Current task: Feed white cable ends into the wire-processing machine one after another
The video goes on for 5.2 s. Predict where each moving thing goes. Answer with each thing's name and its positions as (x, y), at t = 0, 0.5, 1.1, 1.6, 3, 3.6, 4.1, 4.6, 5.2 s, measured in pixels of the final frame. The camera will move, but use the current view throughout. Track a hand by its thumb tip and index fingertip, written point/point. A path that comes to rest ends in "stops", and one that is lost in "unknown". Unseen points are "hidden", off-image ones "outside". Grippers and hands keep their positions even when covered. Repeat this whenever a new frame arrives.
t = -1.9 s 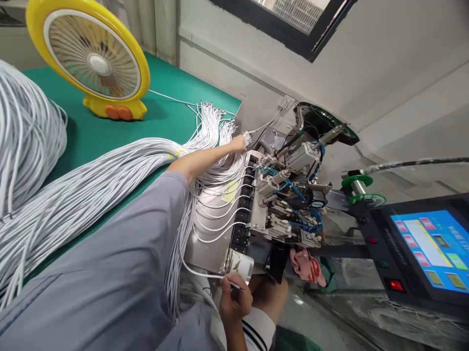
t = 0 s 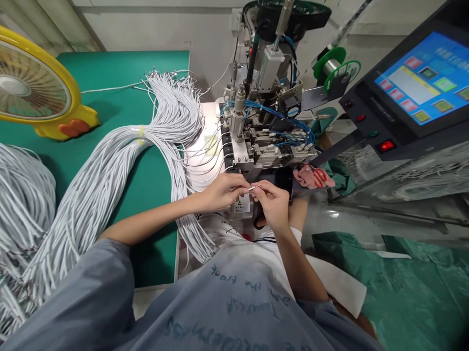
white cable: (250, 188) (252, 189) (247, 182) (245, 179) hidden (227, 166) stops
left hand: (250, 189)/(250, 195) (250, 191)/(251, 195) (243, 186)/(243, 189) (235, 181)/(242, 181) (252, 195)/(253, 194) (247, 186)/(252, 190) (248, 186)/(253, 191) (243, 184)/(247, 189) (242, 185)/(243, 189)
right hand: (253, 187)/(250, 189) (256, 188)/(252, 191) (253, 181)/(249, 184) (247, 175)/(248, 182) (229, 212)/(226, 213) (264, 179)/(256, 184) (253, 184)/(254, 187) (253, 183)/(250, 186) (251, 182)/(250, 189)

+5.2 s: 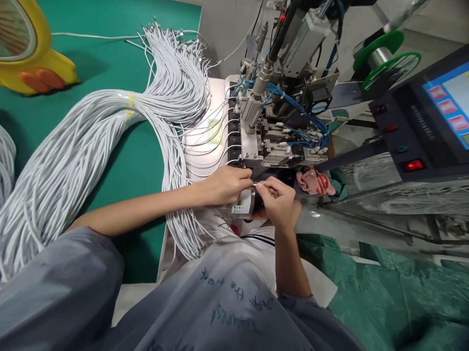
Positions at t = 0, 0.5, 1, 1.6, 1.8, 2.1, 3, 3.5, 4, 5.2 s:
white cable: (254, 183) (249, 178) (248, 178) (243, 177) (238, 168) (235, 159) (231, 161) stops
white cable: hidden hidden hidden hidden hidden hidden (266, 208) (264, 203) (263, 204) (257, 200)
left hand: (247, 185)/(247, 189) (240, 176)/(235, 181) (238, 179)/(246, 177) (226, 177)/(227, 181) (224, 171)/(227, 172) (224, 162)/(226, 166) (265, 211)/(260, 218) (260, 205)/(257, 214) (261, 206)/(265, 212) (259, 203)/(258, 209)
right hand: (258, 184)/(255, 192) (258, 175)/(254, 181) (251, 174)/(252, 182) (252, 170)/(253, 181) (262, 182)/(257, 191) (194, 220)/(192, 220) (284, 210)/(269, 207) (282, 200)/(269, 198) (267, 202)/(265, 204) (263, 200)/(257, 196)

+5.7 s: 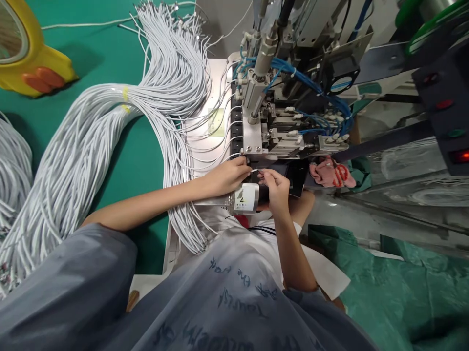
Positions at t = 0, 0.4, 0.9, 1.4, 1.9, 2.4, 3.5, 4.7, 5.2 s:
white cable: (254, 171) (256, 171) (256, 174) (255, 174) (255, 172) (256, 179) (253, 172) (246, 172) (240, 153)
left hand: (250, 174)/(250, 175) (252, 173)/(255, 173) (253, 175)/(257, 176) (251, 175)/(256, 177) (251, 173)/(254, 175) (245, 175)/(252, 179) (237, 175)/(247, 173) (226, 174)/(228, 178) (226, 162)/(230, 163)
right hand: (264, 172)/(259, 172) (265, 171)/(261, 173) (266, 172)/(260, 176) (267, 166)/(261, 172) (261, 174)/(260, 174) (259, 175)/(261, 180) (257, 170)/(257, 177) (259, 164)/(261, 177) (200, 219)/(196, 212)

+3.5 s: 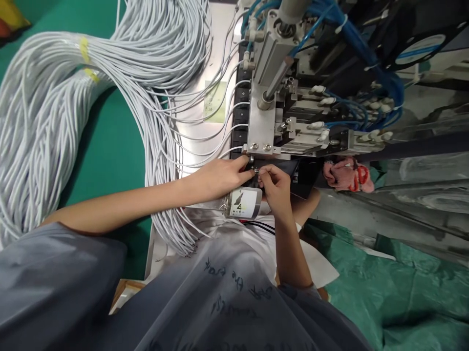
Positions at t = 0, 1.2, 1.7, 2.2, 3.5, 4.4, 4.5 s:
white cable: (256, 172) (247, 171) (241, 147) (235, 148) stops
white cable: hidden hidden hidden hidden (262, 190) (257, 171) (256, 170)
left hand: (236, 175)/(248, 172) (221, 174)/(224, 178) (223, 159)/(228, 160) (264, 235)/(272, 212) (253, 192)/(259, 195) (242, 173)/(241, 175) (239, 172)/(240, 174)
right hand: (261, 170)/(260, 178) (264, 164)/(265, 179) (187, 224)/(183, 215) (236, 220)/(233, 221) (266, 193)/(261, 197) (270, 171)/(263, 176) (266, 167)/(262, 174)

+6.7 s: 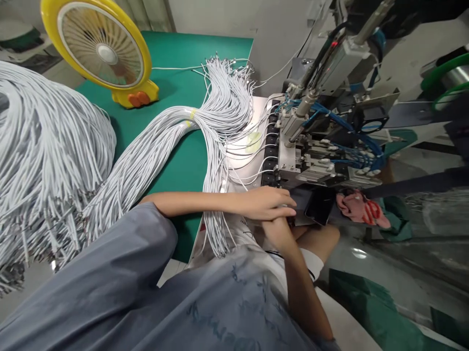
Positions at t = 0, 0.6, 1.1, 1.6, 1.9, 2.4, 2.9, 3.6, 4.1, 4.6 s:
white cable: hidden (307, 220) (307, 215) (302, 214) (300, 213) (301, 212) (295, 197) (283, 187) stops
left hand: (296, 214)/(295, 210) (302, 221)/(296, 226) (299, 215)/(294, 220) (295, 216)/(284, 218) (289, 210)/(281, 214) (298, 218)/(294, 219) (285, 199)/(286, 203) (276, 189)/(270, 193) (268, 189)/(277, 189) (270, 189)/(276, 189)

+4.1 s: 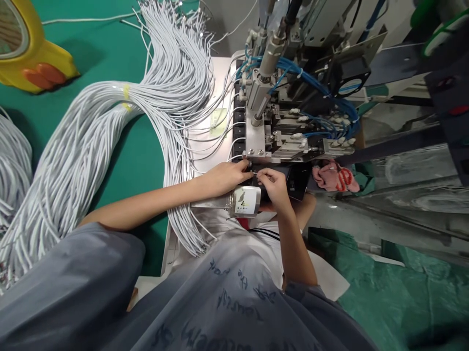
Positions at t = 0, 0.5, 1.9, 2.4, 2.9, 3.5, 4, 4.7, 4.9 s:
white cable: (254, 175) (255, 174) (252, 173) (246, 172) (234, 159) stops
left hand: (240, 175)/(251, 173) (241, 176)/(250, 174) (241, 176)/(250, 174) (229, 176)/(229, 181) (228, 167)/(231, 169) (263, 203)/(267, 198) (263, 196)/(259, 201) (258, 197)/(252, 201) (261, 197)/(251, 201)
right hand: (258, 173)/(257, 177) (257, 174)/(257, 179) (258, 169)/(258, 178) (259, 168)/(259, 179) (196, 223)/(195, 229) (267, 202)/(265, 200) (266, 197)/(265, 191) (265, 193)/(261, 199) (266, 192)/(259, 197)

